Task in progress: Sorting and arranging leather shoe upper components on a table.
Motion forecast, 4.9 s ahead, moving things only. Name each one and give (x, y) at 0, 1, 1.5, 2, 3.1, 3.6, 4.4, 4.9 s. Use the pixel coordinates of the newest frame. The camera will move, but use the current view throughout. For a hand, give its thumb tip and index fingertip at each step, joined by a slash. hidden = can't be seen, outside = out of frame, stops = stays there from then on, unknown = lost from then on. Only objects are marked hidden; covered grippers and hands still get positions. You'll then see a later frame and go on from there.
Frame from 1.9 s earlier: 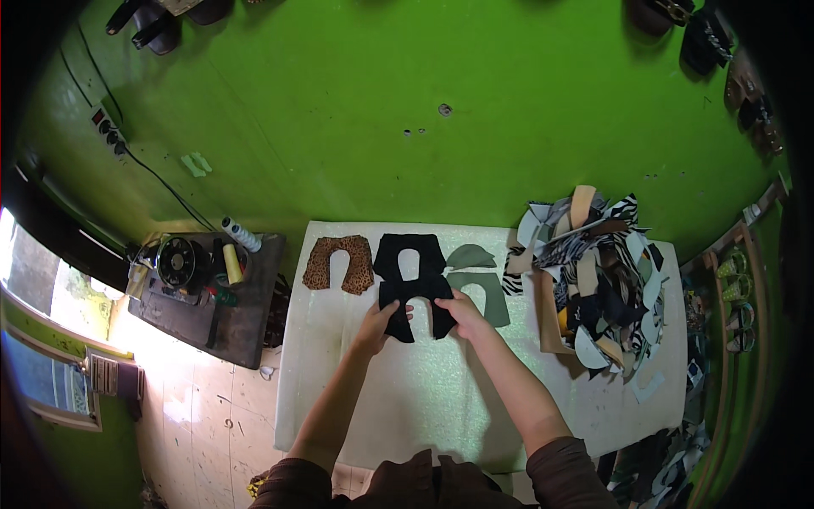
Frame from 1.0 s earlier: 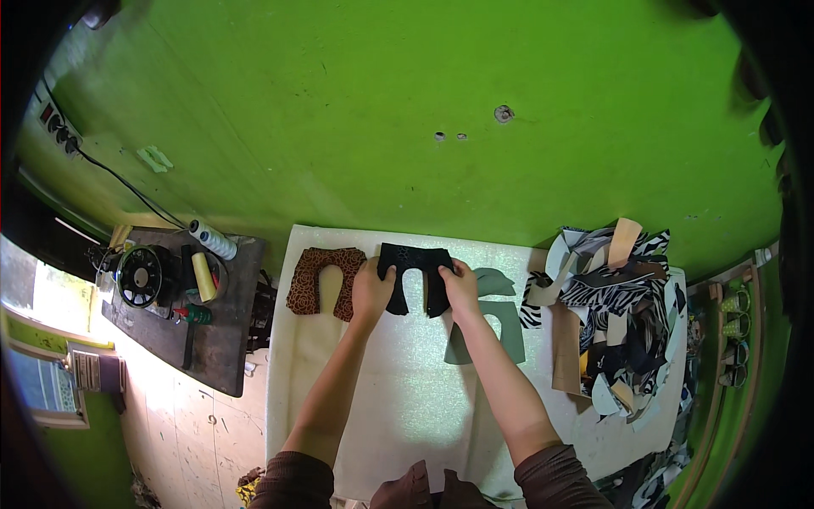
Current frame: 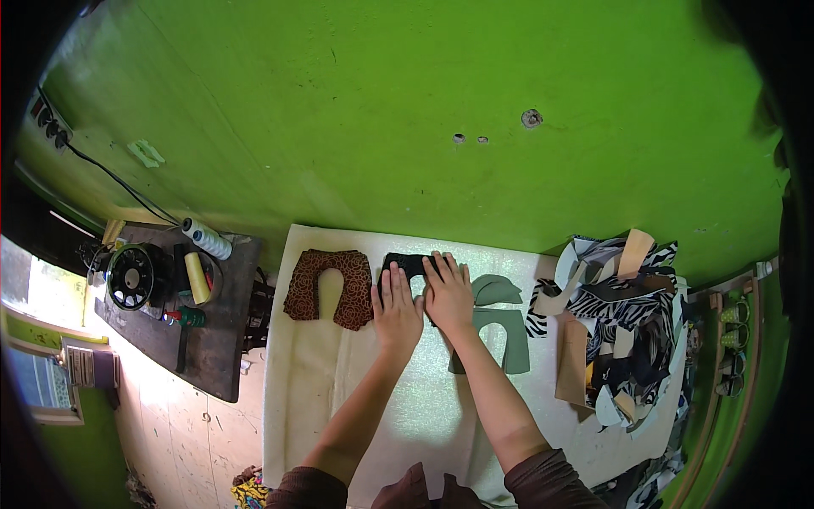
small zebra-print leather piece: hidden hidden hidden hidden (579, 400) (524, 416) (477, 381) (479, 381)
left hand: (419, 297)/(400, 271) (441, 360)/(436, 333) (480, 396)/(498, 369) (538, 414)/(555, 388) (567, 396)/(566, 385) (509, 408)/(506, 398) (457, 384)/(458, 371) (459, 390)/(467, 380)
right hand: (431, 283)/(429, 259) (448, 364)/(449, 338) (505, 397)/(507, 376) (548, 427)/(552, 415) (588, 401)/(592, 389) (542, 418)/(542, 403) (498, 384)/(494, 376) (496, 390)/(495, 385)

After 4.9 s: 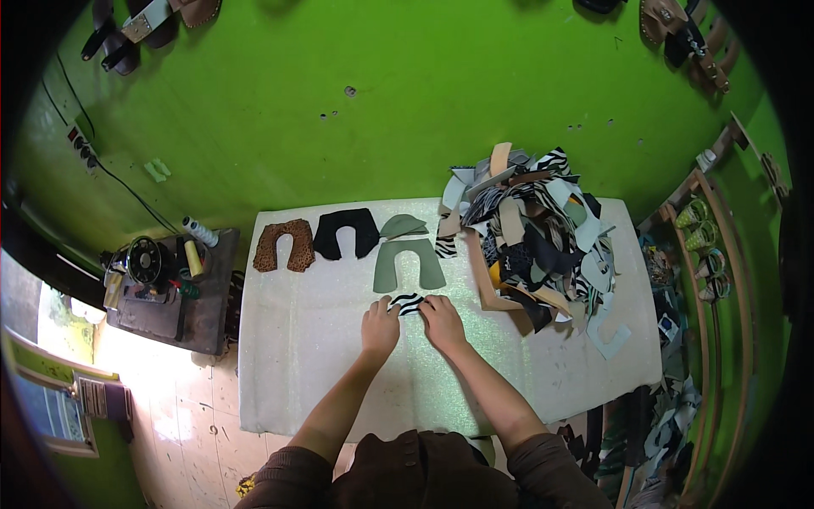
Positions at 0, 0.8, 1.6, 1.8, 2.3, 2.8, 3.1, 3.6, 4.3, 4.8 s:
zebra-print U-shaped shoe upper piece: hidden hidden hidden hidden hidden hidden hidden hidden (479, 264) (495, 304)
left hand: (392, 317)/(398, 308) (472, 305)/(486, 281) (495, 295)/(503, 276) (490, 294)/(497, 277) (492, 294)/(497, 278) (526, 281)/(515, 271) (523, 278)/(518, 265) (523, 276)/(522, 269) (491, 281)/(487, 261) (471, 301)/(463, 286)
right hand: (426, 314)/(424, 309) (537, 286)/(535, 275) (549, 266)/(545, 250) (542, 264)/(536, 244) (539, 270)/(538, 250) (539, 289)/(539, 266) (553, 270)/(554, 249) (579, 243)/(577, 235) (542, 281)/(526, 273) (502, 310)/(496, 304)

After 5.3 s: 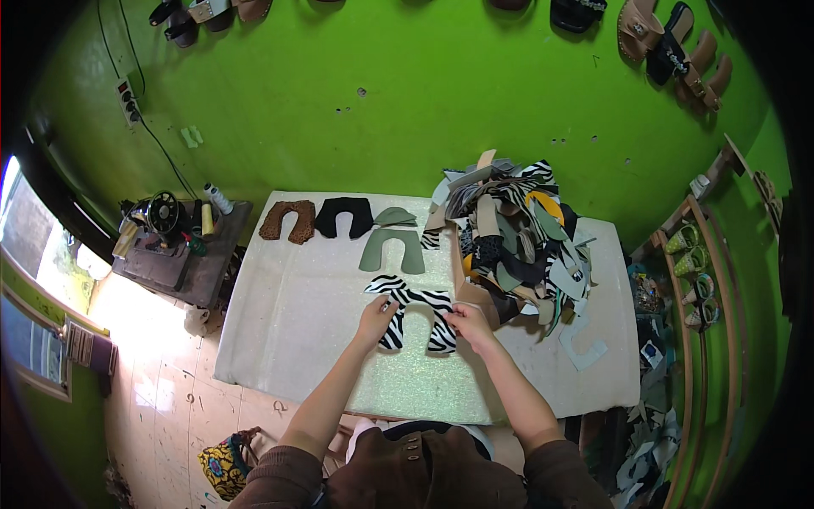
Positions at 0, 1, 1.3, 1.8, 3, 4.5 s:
zebra-print U-shaped shoe upper piece: (418, 298) (387, 301) stops
zebra-print U-shaped shoe upper piece: hidden hidden hidden hidden (478, 225) (470, 293)
left hand: (397, 303)/(393, 306) (367, 313)/(365, 304) (368, 316)/(366, 305) (382, 332)/(378, 309) (494, 241)/(494, 236) (473, 288)/(482, 288)
right hand: (444, 314)/(442, 313) (415, 326)/(414, 319) (415, 328)/(415, 319) (390, 335)/(403, 313) (497, 254)/(502, 239) (523, 295)/(529, 279)

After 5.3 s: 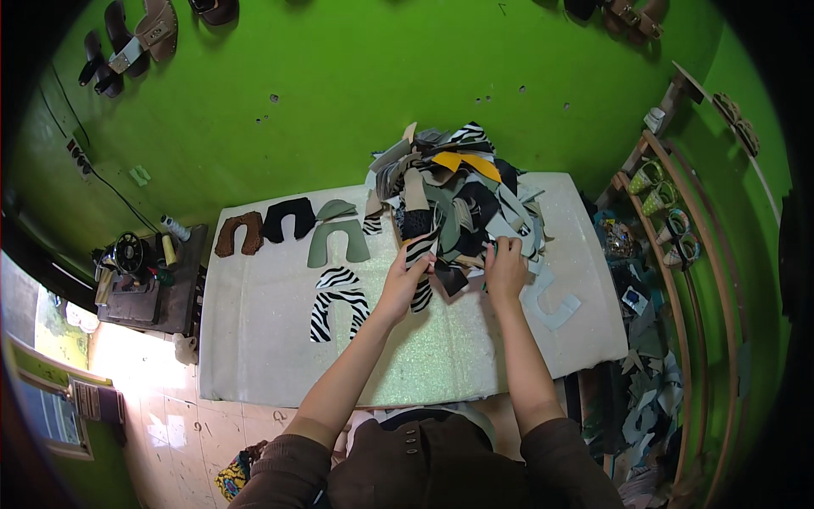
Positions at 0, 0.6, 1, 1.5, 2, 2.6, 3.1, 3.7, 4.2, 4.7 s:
zebra-print U-shaped shoe upper piece: (420, 258) (422, 238) (436, 258) (412, 258) (382, 260) (372, 248) (351, 294) hidden hidden hidden
zebra-print U-shaped piece with green stripe: hidden (451, 287) (441, 251) (421, 245) (386, 252) (374, 257) (355, 277) (340, 298) stops
left hand: (427, 257)/(429, 242) (429, 249)/(428, 229) (452, 288)/(439, 239) (413, 265)/(416, 250) (374, 270)/(380, 269) (366, 281)/(374, 279) (358, 310)/(360, 302) (326, 312)/(330, 314) (323, 316)/(316, 314) (334, 323)/(314, 311)
right hand: (491, 248)/(499, 242) (464, 239)/(469, 243) (453, 234)/(453, 236) (455, 247)/(448, 214) (408, 269)/(411, 250) (393, 274)/(396, 239) (372, 287)/(369, 263) (376, 313)/(375, 307) (369, 313)/(374, 303) (368, 321)/(371, 310)

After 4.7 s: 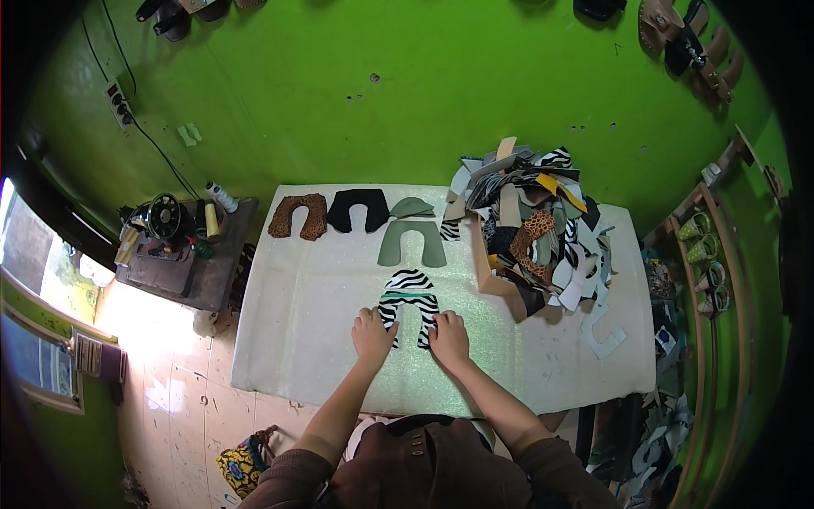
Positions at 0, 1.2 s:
left hand: (394, 324)/(374, 310) (546, 311)/(544, 276)
right hand: (432, 328)/(436, 316) (567, 264)/(572, 263)

